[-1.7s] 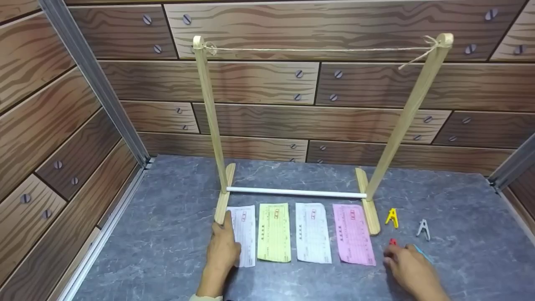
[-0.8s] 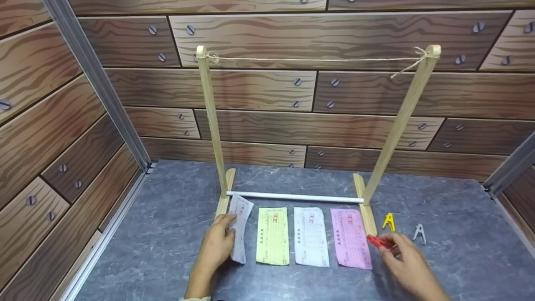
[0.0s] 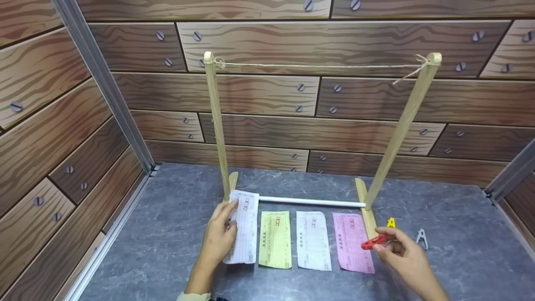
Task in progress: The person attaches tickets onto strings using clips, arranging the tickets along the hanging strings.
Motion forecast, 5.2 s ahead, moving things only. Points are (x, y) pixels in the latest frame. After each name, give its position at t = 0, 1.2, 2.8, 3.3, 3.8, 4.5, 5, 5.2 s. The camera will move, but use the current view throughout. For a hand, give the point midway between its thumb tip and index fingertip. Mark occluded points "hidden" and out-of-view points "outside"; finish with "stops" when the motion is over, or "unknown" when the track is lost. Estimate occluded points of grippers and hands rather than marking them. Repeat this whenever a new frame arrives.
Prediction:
white paper ticket: (243, 227) (246, 211) (249, 159) (244, 117) (240, 94) (234, 95) (242, 87) (240, 92)
red clip: (374, 242) (376, 215) (366, 178) (362, 171) (360, 171) (357, 172) (349, 165) (340, 154)
left hand: (245, 213) (248, 187) (243, 136) (233, 93) (233, 69) stops
right hand: (379, 238) (378, 213) (368, 179) (362, 172) (359, 172) (357, 173) (349, 167) (341, 158)

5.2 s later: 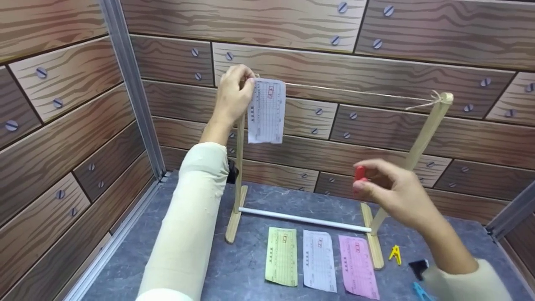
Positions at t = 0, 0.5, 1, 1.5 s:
red clip: (359, 177) (333, 112) (303, 80) (264, 78)
right hand: (360, 181) (335, 120) (307, 79) (270, 78)

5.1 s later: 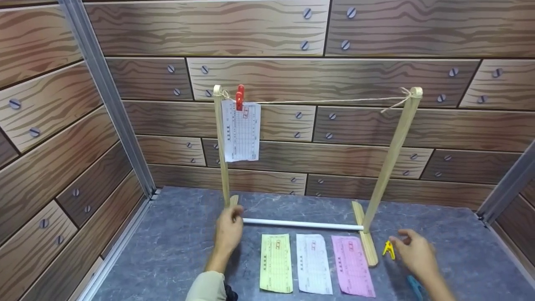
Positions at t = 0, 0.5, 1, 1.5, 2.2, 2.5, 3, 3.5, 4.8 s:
green paper ticket: (276, 263) (276, 263) (274, 264) (273, 264) (276, 260) (274, 258) (271, 263) (271, 258) (277, 228)
yellow clip: (389, 249) (390, 248) (391, 245) (390, 236) (386, 239) (381, 238) (371, 232) (369, 222) (365, 206)
left hand: (250, 214) (272, 241) (271, 246) (270, 241) (270, 241) (267, 240) (267, 242) (272, 232) (277, 206)
right hand: (398, 235) (392, 255) (395, 255) (397, 242) (395, 229) (386, 227) (377, 225) (373, 217) (373, 198)

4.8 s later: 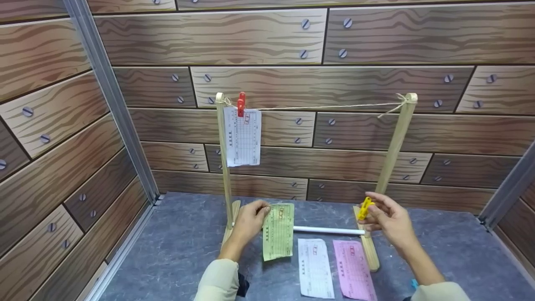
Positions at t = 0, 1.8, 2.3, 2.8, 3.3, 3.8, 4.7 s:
green paper ticket: (278, 232) (284, 169) (292, 142) (291, 140) (286, 143) (288, 145) (290, 156)
yellow clip: (364, 209) (363, 193) (363, 193) (367, 194) (365, 164) (338, 122) (286, 115)
left hand: (279, 210) (286, 144) (281, 109) (279, 117) (279, 120) (279, 121) (279, 124)
right hand: (373, 201) (369, 188) (369, 188) (373, 189) (369, 162) (345, 120) (290, 115)

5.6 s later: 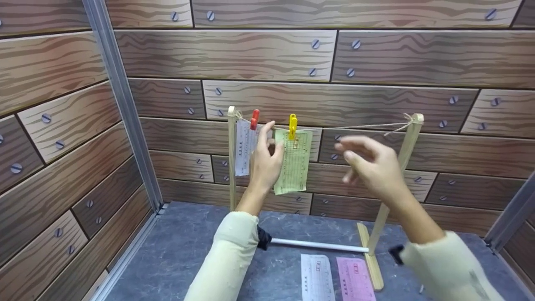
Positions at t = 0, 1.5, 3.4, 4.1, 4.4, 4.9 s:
white paper ticket: (317, 278) (317, 278) (315, 286) (324, 248) (332, 210) (337, 186)
blue clip: hidden outside hidden (377, 237) (377, 192) (366, 160)
left hand: (287, 137) (304, 254) (313, 269) (327, 224) (332, 191) (338, 162)
right hand: (347, 153) (420, 286) unknown

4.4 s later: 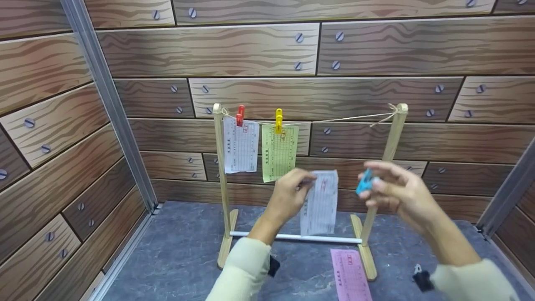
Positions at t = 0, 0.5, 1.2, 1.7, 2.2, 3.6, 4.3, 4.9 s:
white paper ticket: (320, 203) (324, 179) (326, 153) (323, 148) (323, 152) (317, 154) stops
blue clip: (364, 183) (352, 152) (347, 122) (343, 115) (325, 121) (319, 121) stops
left hand: (321, 185) (324, 155) (316, 124) (318, 130) (317, 132) (318, 192) (337, 252) (339, 261)
right hand: (374, 179) (360, 148) (352, 119) (348, 114) (329, 117) (411, 189) (425, 278) (427, 286)

